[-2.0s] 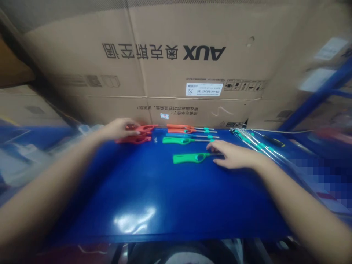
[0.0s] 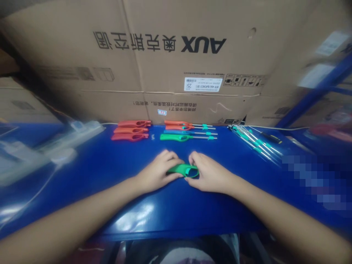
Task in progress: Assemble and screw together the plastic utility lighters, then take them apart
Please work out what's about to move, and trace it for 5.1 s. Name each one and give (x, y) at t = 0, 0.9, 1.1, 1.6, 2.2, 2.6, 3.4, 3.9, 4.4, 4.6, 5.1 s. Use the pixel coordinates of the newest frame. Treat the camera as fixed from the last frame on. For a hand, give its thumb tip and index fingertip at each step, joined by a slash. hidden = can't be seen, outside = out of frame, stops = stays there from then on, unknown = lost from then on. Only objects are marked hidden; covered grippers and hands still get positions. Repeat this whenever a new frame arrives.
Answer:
green utility lighter body: (182, 170) (181, 158) (178, 154) (166, 145) (169, 151) (172, 154) (171, 158) (166, 151) (174, 161) (173, 162) (170, 162)
metal lighter nozzle with wires and fuel tank: hidden hidden (199, 161) (201, 160) (203, 158) (204, 158) (206, 154) (206, 150) (197, 161) (196, 162) (195, 166)
left hand: (183, 176)/(185, 167) (180, 165)/(180, 158) (178, 160)/(177, 155) (165, 159)/(166, 153) (169, 163)/(170, 157) (173, 163)/(174, 158) (174, 163)/(172, 162) (170, 156)/(169, 154) (181, 169)/(180, 162) (180, 167)/(177, 166) (182, 168)/(181, 164)
right hand: (189, 179)/(191, 167) (191, 163)/(194, 154) (193, 166)/(197, 163) (197, 163)/(196, 162) (190, 160)/(195, 162) (196, 162)/(197, 166) (197, 154)/(199, 160) (199, 148)/(203, 155) (189, 167)/(189, 164) (190, 167)/(188, 166) (187, 168)/(185, 169)

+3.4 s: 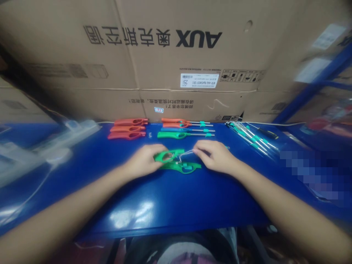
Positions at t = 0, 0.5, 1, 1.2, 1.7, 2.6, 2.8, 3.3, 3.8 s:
green utility lighter body: (168, 155) (164, 148) (171, 158) (170, 159) (167, 159) (171, 160) (167, 152) (165, 150) (164, 147)
metal lighter nozzle with wires and fuel tank: (203, 151) (203, 147) (194, 158) (193, 159) (192, 163) (190, 166) (198, 159) (194, 159) (194, 159)
left hand: (171, 160)/(169, 160) (167, 154)/(166, 151) (178, 166)/(177, 159) (177, 164)/(174, 164) (178, 165)/(177, 161) (181, 170)/(179, 165) (176, 160)/(173, 154) (166, 157)/(163, 156) (167, 153)/(163, 153)
right hand: (194, 151)/(196, 156) (196, 145)/(200, 152) (186, 164)/(186, 160) (187, 164)/(185, 163) (183, 165)/(182, 166) (185, 169)/(185, 169) (187, 160)/(199, 166) (185, 165)/(190, 163) (186, 163)/(187, 162)

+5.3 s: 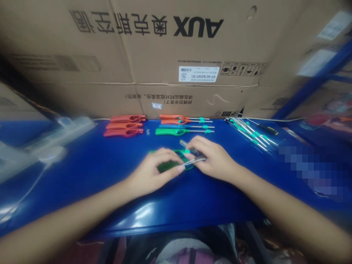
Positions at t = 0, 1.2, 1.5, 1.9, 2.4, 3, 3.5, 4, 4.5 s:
metal lighter nozzle with wires and fuel tank: (195, 157) (187, 159) (190, 165) (189, 172) (194, 180) (194, 182) (194, 181) (192, 177) (193, 170)
left hand: (182, 168)/(184, 166) (175, 159)/(179, 153) (176, 166)/(181, 165) (176, 168)/(179, 168) (176, 161)/(174, 166) (180, 161)/(173, 172) (177, 166)/(173, 169) (180, 180)/(172, 188) (176, 170)/(170, 179)
right hand: (188, 156)/(187, 154) (183, 163)/(184, 164) (182, 174)/(187, 174) (182, 183)/(185, 182) (187, 182)/(189, 184) (186, 187)/(189, 188) (187, 191)/(191, 191) (187, 187)/(194, 186) (191, 181)/(196, 181)

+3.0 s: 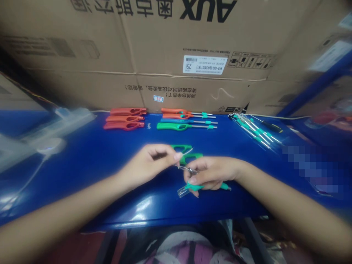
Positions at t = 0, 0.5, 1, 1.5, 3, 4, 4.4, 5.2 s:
metal lighter nozzle with wires and fuel tank: (197, 177) (197, 177) (195, 172) (196, 166) (200, 166) (196, 170) (195, 170) (194, 165)
left hand: (184, 156)/(176, 167) (181, 161)/(175, 164) (183, 175)/(174, 183) (178, 165)/(172, 174) (177, 160)/(177, 163) (178, 164)/(180, 165) (177, 161)/(179, 162) (179, 159)/(180, 157)
right hand: (189, 183)/(191, 184) (190, 187)/(193, 186) (190, 183)/(196, 182) (194, 176)/(199, 176) (197, 155)/(208, 173) (192, 168)/(207, 182) (188, 171)/(204, 181) (189, 161)/(199, 176)

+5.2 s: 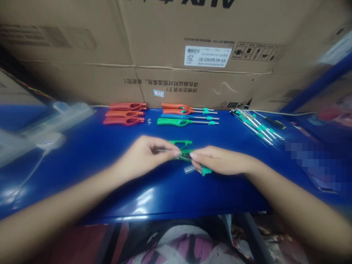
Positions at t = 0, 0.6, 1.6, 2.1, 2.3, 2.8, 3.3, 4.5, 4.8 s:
metal lighter nozzle with wires and fuel tank: (195, 161) (191, 152) (193, 148) (193, 148) (192, 148) (186, 151) (187, 154) (185, 159) (187, 159)
left hand: (180, 155)/(181, 152) (178, 151)/(177, 148) (173, 157)/(180, 159) (177, 154)/(182, 151) (176, 155)/(182, 151) (180, 159)/(184, 158) (177, 160)/(183, 151) (182, 162)/(186, 161) (183, 167)/(188, 161)
right hand: (190, 156)/(200, 172) (188, 157)/(192, 159) (192, 151)/(193, 148) (192, 152)/(193, 149) (191, 153)/(190, 149) (187, 159)/(183, 154) (187, 159)/(181, 158) (185, 162)/(186, 161) (186, 162)/(189, 160)

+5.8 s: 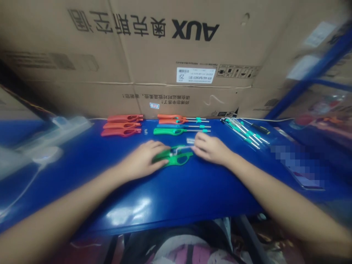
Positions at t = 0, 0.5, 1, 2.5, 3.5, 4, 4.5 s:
green utility lighter body: (171, 153) (169, 151) (176, 153) (123, 123) stops
green lighter casing half: (174, 161) (172, 159) (177, 162) (123, 125) stops
metal lighter nozzle with wires and fuel tank: (198, 144) (241, 122) (239, 123) hidden hidden hidden hidden
green utility lighter: (171, 131) (171, 131) (171, 131) (171, 133) (179, 165) stops
left hand: (168, 160)/(172, 150) (164, 158)/(163, 149) (168, 158)/(170, 152) (113, 128)/(117, 122) (174, 171)/(177, 165) (174, 170)/(176, 164) (178, 171)/(180, 162)
right hand: (193, 148)/(195, 149) (237, 119)/(239, 121) (237, 124)/(238, 119) (199, 139)/(192, 133) (183, 173)/(187, 161) (185, 174)/(191, 159) (183, 174)/(191, 162)

